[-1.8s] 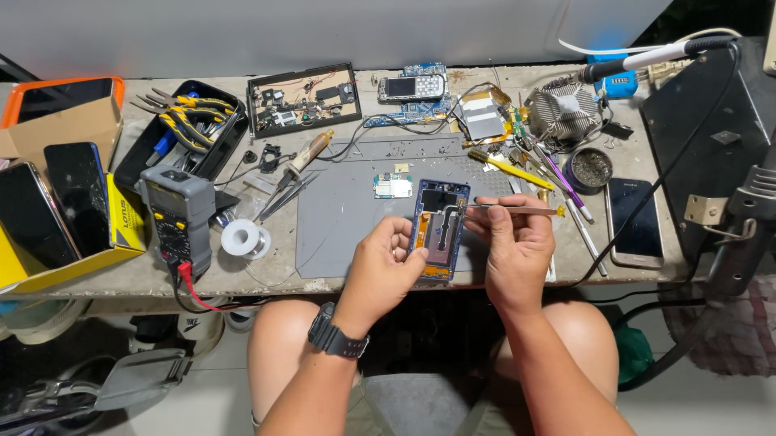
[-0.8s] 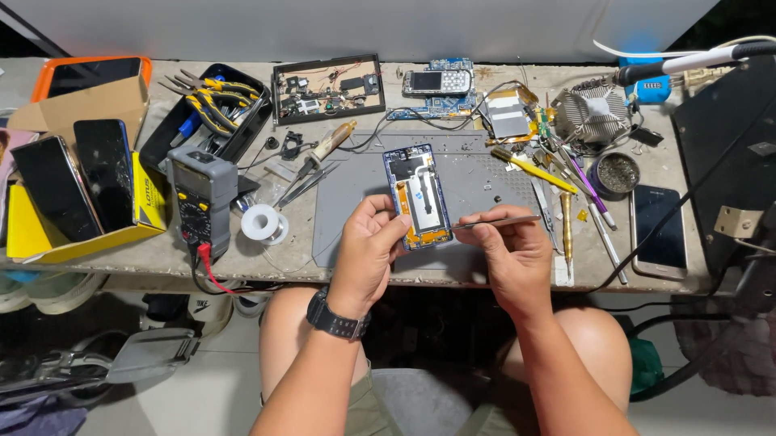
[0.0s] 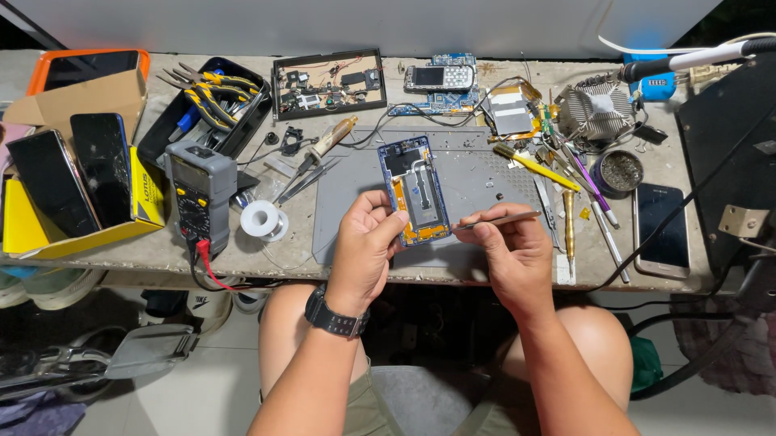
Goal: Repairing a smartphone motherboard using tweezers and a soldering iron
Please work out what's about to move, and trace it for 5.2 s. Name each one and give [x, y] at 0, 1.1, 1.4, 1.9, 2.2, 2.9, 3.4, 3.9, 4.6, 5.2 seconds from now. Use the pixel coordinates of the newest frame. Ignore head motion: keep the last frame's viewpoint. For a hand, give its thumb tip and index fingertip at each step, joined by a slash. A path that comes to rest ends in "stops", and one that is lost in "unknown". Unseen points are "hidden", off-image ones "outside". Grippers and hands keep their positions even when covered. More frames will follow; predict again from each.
metal tweezers: [495, 220] [461, 246] [456, 245] [461, 242] [461, 241] [470, 237] [459, 246] [465, 244] [459, 246] [481, 237]
right hand: [480, 223]/[485, 217] [434, 251]/[447, 244] [435, 249]/[446, 244] [439, 246]/[450, 239] [439, 245]/[449, 237] [447, 240]/[457, 232] [434, 251]/[444, 243] [439, 248]/[448, 241] [432, 250]/[441, 242] [458, 237]/[468, 229]

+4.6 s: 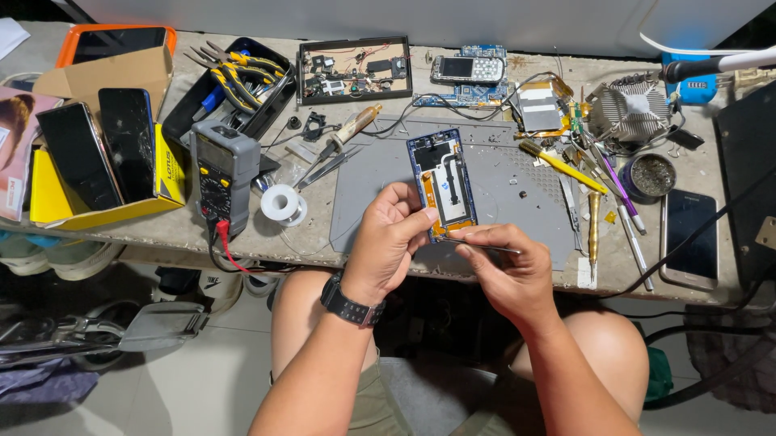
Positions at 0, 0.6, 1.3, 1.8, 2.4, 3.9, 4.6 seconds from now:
metal tweezers: [480, 245] [504, 236] [497, 238] [483, 242] [483, 240] [489, 238] [489, 238]
right hand: [453, 247]/[463, 239] [480, 235]/[491, 228] [475, 239]/[486, 232] [461, 247]/[471, 238] [462, 245]/[470, 236] [470, 241]/[478, 232] [468, 242]/[478, 232]

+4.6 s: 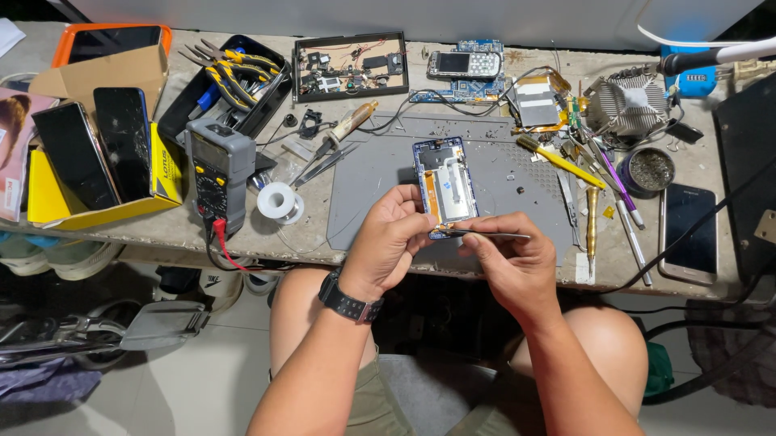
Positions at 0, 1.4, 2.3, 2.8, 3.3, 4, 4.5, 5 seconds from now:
opened blue smartphone: [445, 185] [461, 230] [457, 230] [459, 230] [459, 230] [459, 230] [465, 231] [414, 178]
metal tweezers: [486, 234] [494, 221] [463, 221] [460, 223] [481, 211] [570, 198] [571, 199] [586, 206]
left hand: [436, 218]/[429, 195] [419, 207]/[442, 197] [412, 226]/[413, 224] [414, 225]/[413, 224] [411, 226]/[412, 223] [411, 229]/[415, 225] [462, 261]/[456, 201] [392, 191]/[413, 173]
right hand: [465, 238]/[475, 228] [484, 225]/[489, 212] [448, 224]/[453, 214] [445, 227]/[446, 219] [475, 209]/[477, 202] [550, 194]/[552, 194] [550, 196]/[552, 194] [567, 200]/[565, 197]

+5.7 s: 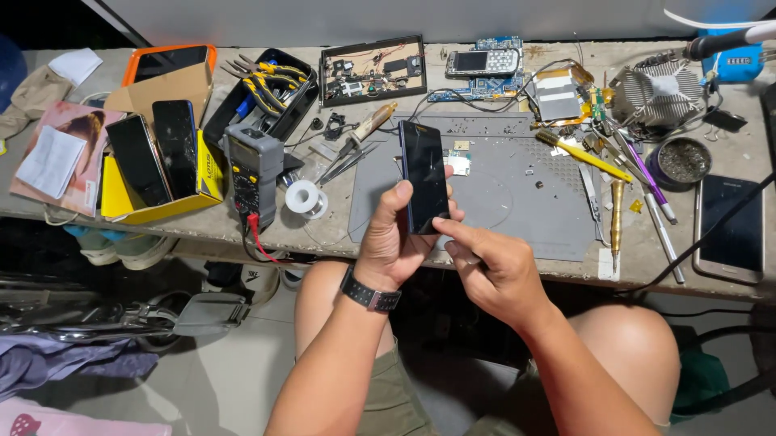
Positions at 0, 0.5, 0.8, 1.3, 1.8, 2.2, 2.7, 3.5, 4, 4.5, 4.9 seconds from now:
opened blue smartphone: [424, 177] [429, 182] [437, 188] [452, 207] [464, 206] [472, 219] [466, 224] [458, 220] [462, 220] [469, 222] [474, 218]
metal tweezers: [480, 265] [482, 263] [488, 264] [501, 250] [542, 225] [537, 224] [525, 210] [469, 216] [512, 207] [544, 198] [565, 204]
left hand: [408, 185]/[444, 172] [425, 195]/[446, 178] [435, 201]/[450, 181] [428, 217]/[458, 213] [468, 239]/[448, 172] [462, 250]/[459, 183] [405, 214]/[415, 208] [425, 231]/[416, 204] [429, 252]/[420, 215] [435, 248]/[426, 212] [435, 233]/[433, 192]
right hand: [453, 245]/[438, 225] [454, 246]/[441, 234] [454, 245]/[445, 235] [474, 228]/[459, 208] [515, 208]/[515, 179] [506, 205]/[507, 191] [536, 201]/[508, 191] [460, 225]/[461, 209] [493, 210]/[504, 200] [527, 199]/[543, 193] [546, 202]/[560, 195]

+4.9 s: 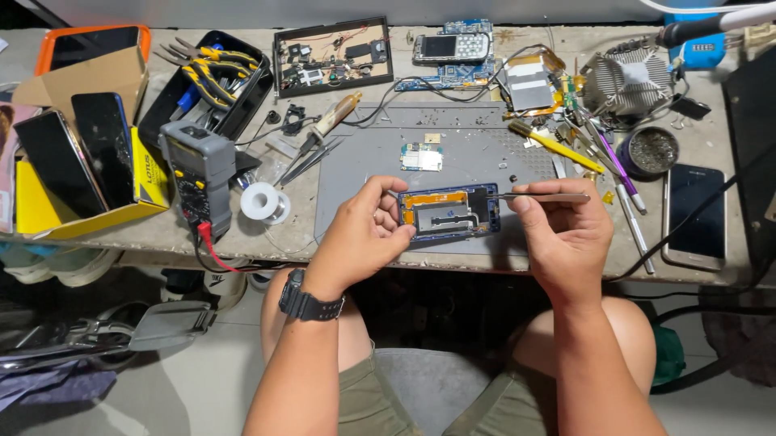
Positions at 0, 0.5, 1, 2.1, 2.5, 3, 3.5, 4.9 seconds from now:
metal tweezers: [541, 197] [518, 207] [460, 225] [453, 222] [450, 228] stops
left hand: [409, 231]/[404, 187] [410, 230]/[405, 188] [416, 228]/[414, 184] [402, 219]/[413, 182] [399, 221]/[411, 182] [399, 220]/[411, 182] [397, 220]/[408, 187] [397, 211]/[403, 208]
right hand: [522, 196]/[536, 188] [501, 205]/[514, 201] [461, 224]/[448, 212] [456, 225]/[441, 217] [453, 230]/[437, 226] [449, 235]/[435, 233] [450, 236]/[436, 232] [448, 234]/[436, 224]

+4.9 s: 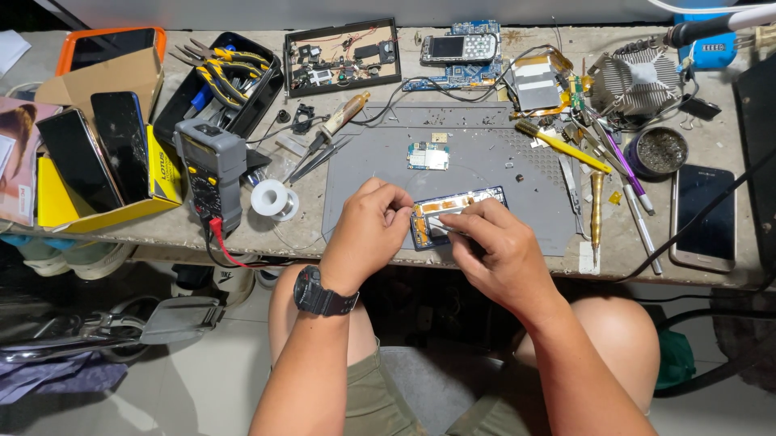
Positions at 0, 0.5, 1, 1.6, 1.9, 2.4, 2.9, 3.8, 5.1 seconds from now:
metal tweezers: [455, 229] [518, 199] [527, 214] [536, 224] stops
white-handled soldering iron: [732, 23] [732, 23] [732, 23] [727, 29] outside [724, 216] [726, 210] [512, 253] [503, 268]
left hand: [404, 210]/[409, 207] [402, 206]/[405, 201] [418, 198]/[420, 194] [422, 191]/[406, 222] [415, 187]/[399, 219] [409, 186]/[397, 218] [408, 183]/[396, 214] [359, 188]/[357, 179] [365, 175]/[366, 184]
right hand: [453, 233]/[441, 223] [522, 200]/[514, 195] [536, 229]/[534, 220] [704, 36]/[747, 8] outside [699, 194]/[716, 188] [700, 187]/[718, 184] [512, 239]/[517, 246] [491, 257]/[508, 245]

